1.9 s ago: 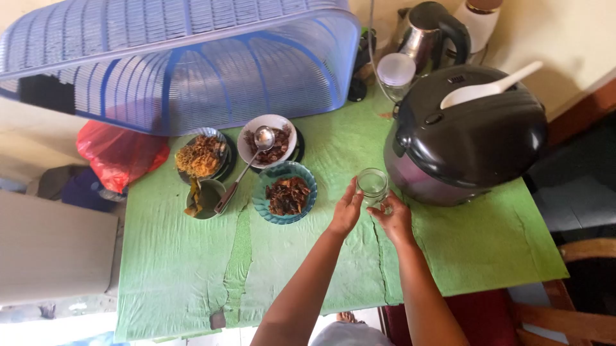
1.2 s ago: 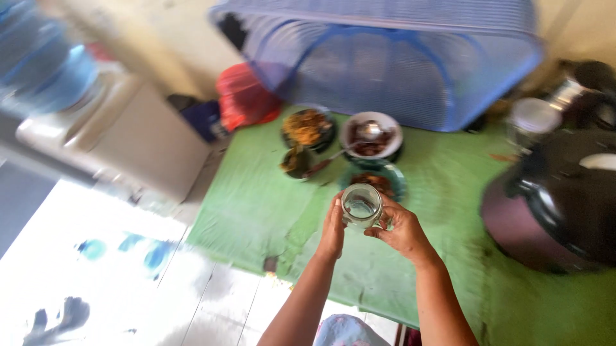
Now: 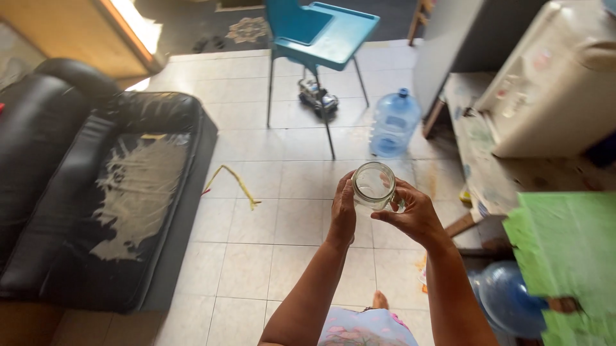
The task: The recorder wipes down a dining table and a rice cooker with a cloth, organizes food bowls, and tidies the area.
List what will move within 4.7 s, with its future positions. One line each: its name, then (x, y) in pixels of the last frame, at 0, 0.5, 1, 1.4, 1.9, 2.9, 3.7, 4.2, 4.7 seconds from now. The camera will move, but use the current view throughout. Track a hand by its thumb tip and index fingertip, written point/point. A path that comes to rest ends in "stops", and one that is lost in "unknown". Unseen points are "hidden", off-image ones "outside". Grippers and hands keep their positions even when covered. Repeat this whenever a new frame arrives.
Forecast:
clear glass jar mug with handle: (373, 185) (294, 120) (233, 91) (190, 48) (172, 1) outside outside outside outside
left hand: (348, 182)/(359, 171) (271, 125)/(279, 117) (211, 95)/(218, 91) (168, 49)/(179, 49) (154, 0)/(162, 3) outside outside outside outside
right hand: (373, 216)/(379, 190) (301, 141)/(316, 132) (244, 107)/(242, 96) (198, 61)/(199, 52) (180, 12)/(182, 8) outside outside outside outside

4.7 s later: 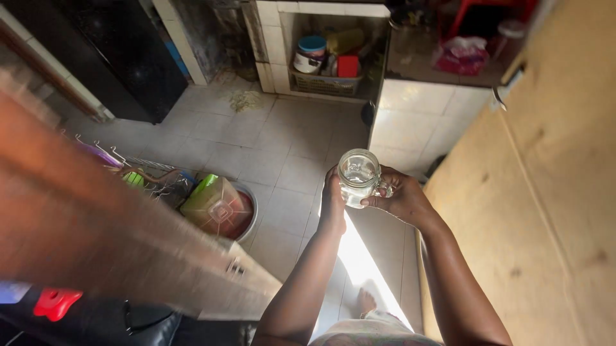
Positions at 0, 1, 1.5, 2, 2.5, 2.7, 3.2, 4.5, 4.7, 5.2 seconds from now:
clear glass jar mug with handle: (358, 177) (315, 27) outside outside outside outside outside (431, 37) (424, 43) (418, 42)
left hand: (334, 172)/(343, 163) (302, 31)/(305, 31) outside outside outside outside outside (401, 65)/(403, 66) (403, 48)/(397, 54) (397, 55)/(402, 53)
right hand: (363, 204)/(366, 180) (319, 41)/(321, 31) outside outside outside outside outside (416, 47)/(421, 52) (409, 52)/(419, 56) (406, 50)/(423, 55)

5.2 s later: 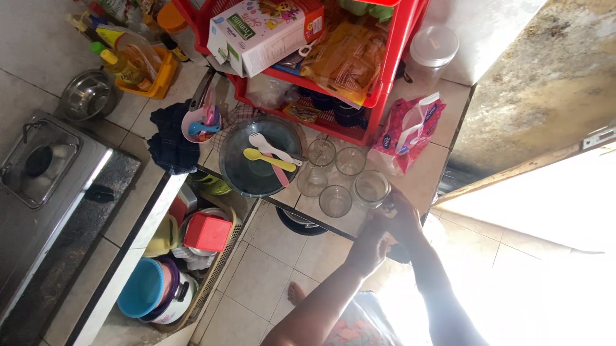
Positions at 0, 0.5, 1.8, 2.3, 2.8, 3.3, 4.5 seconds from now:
left hand: (387, 237)/(390, 229) (398, 223)/(394, 213) (350, 190)/(336, 157) (464, 241)/(467, 196) (559, 304)/(579, 264) outside (299, 221)/(281, 187)
right hand: (372, 212)/(386, 185) (409, 219)/(408, 216) (364, 181)/(374, 154) (471, 242)/(501, 216) (566, 309)/(598, 295) outside (307, 212)/(310, 178)

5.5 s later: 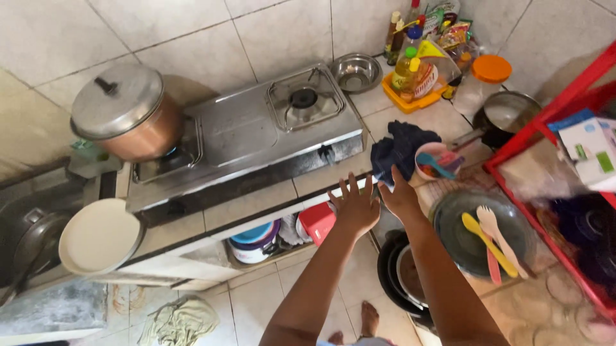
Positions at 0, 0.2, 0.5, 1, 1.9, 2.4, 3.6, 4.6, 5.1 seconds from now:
dark blue denim cloth: (398, 150) (398, 150) (404, 143) (395, 137) (389, 225) outside hidden hidden hidden
left hand: (378, 201)/(368, 175) (377, 203)/(368, 177) (375, 202)/(363, 178) (383, 193)/(375, 174) (366, 208)/(366, 200) outside unknown
right hand: (379, 184)/(394, 166) (374, 171)/(396, 146) (379, 170)/(391, 150) (403, 138)/(413, 128) (427, 210)/(426, 220) outside unknown

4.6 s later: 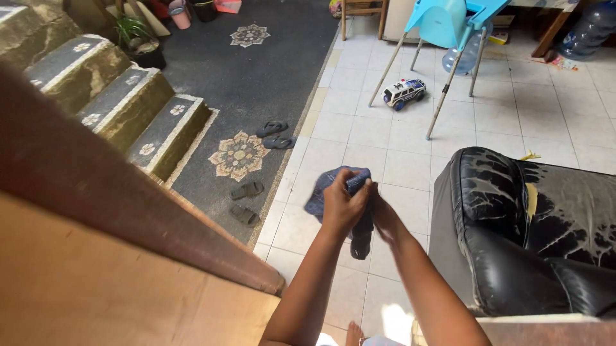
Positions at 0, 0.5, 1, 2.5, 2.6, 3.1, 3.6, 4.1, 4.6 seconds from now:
dark blue denim cloth: (345, 202) (393, 101) (470, 49) outside outside outside outside outside outside
left hand: (371, 180)/(364, 178) (395, 86)/(387, 71) (465, 33)/(466, 18) outside outside outside outside outside outside
right hand: (369, 187)/(371, 178) (387, 85)/(374, 83) (475, 29)/(463, 25) outside outside outside outside outside outside

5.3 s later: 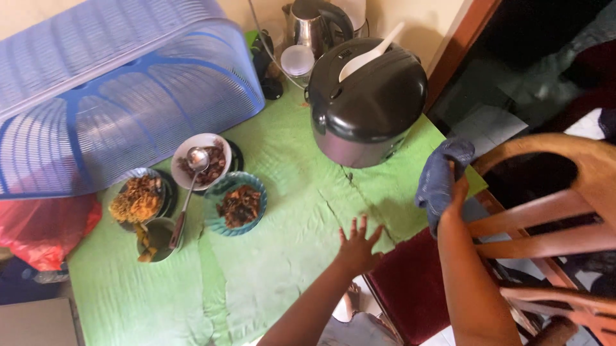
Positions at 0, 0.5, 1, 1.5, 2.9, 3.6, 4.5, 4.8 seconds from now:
dark blue denim cloth: (441, 180) (428, 162) (418, 187) (389, 90) (274, 146) (297, 192) (143, 304) (119, 280)
left hand: (381, 256)/(380, 223) (399, 254)/(402, 228) (395, 245)/(394, 220) (346, 146)/(331, 123) (296, 251)/(278, 232) (293, 254)/(279, 236) outside outside
right hand: (417, 161)/(443, 152) (400, 156)/(429, 139) (409, 183)/(419, 167) (368, 95)/(393, 65) (252, 159)/(253, 134) (281, 202)/(279, 184) (129, 306)/(126, 288) (106, 279)/(101, 262)

